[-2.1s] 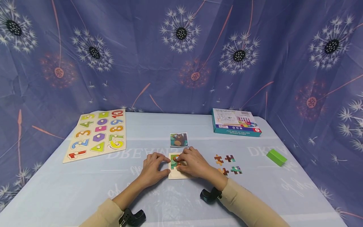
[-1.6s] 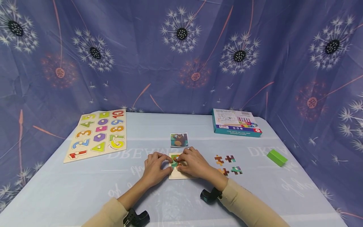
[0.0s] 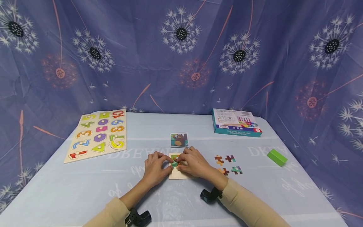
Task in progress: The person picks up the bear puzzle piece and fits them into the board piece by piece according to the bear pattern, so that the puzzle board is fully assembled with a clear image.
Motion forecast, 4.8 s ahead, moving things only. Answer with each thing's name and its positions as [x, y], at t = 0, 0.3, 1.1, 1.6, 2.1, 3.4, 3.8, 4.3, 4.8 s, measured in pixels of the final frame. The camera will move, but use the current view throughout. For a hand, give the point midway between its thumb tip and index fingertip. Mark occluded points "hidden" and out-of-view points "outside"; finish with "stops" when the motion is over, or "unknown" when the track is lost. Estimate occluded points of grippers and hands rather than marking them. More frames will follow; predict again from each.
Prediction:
right hand: [177, 167] [177, 168] [177, 167] [177, 167] [194, 159] [223, 161] [223, 162] [223, 162] [218, 161]

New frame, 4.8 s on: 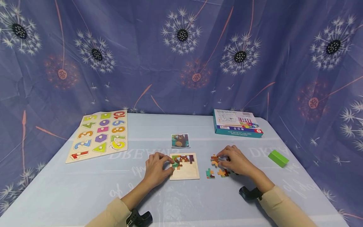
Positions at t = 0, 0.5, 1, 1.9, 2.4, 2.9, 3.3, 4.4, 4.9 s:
brown bear-chest puzzle piece: [216, 160] [203, 161] [190, 163] [183, 164] stops
left hand: [173, 168] [173, 168] [173, 168] [173, 167] [173, 167] [180, 167] stops
right hand: [219, 162] [206, 163] [194, 165] [186, 167] [186, 168] [186, 167] [186, 167] [186, 168] [192, 164]

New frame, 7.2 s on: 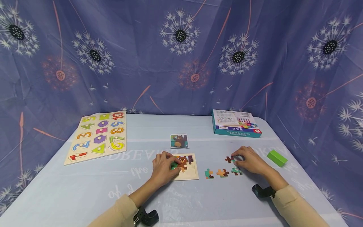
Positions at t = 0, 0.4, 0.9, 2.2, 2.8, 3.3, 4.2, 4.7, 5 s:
dark brown and teal puzzle piece: [231, 160] [228, 159] [214, 159] [191, 165] stops
right hand: [235, 161] [233, 161] [218, 162] [193, 167] stops

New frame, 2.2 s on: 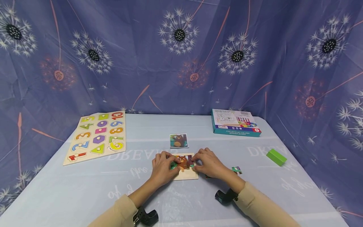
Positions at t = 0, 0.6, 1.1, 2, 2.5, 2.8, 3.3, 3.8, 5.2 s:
left hand: [179, 167] [180, 167] [186, 166] stops

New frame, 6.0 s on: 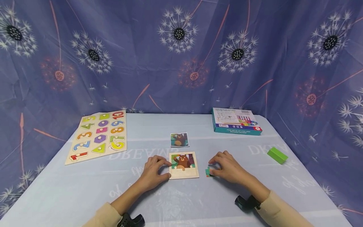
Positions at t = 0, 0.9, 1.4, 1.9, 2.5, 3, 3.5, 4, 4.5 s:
teal corner puzzle piece: [209, 172] [210, 172] [206, 172] [191, 170] [178, 172] stops
right hand: [210, 171] [213, 177] [209, 175] [194, 174] [181, 175] [178, 175] stops

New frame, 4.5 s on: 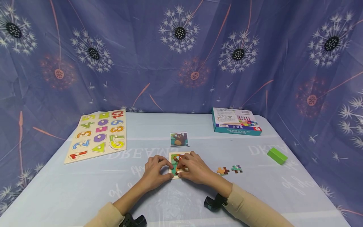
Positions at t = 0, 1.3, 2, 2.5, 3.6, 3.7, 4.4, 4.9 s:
right hand: [177, 175] [178, 175] [178, 175] [178, 175] [215, 169] [216, 169] [226, 174] [227, 175]

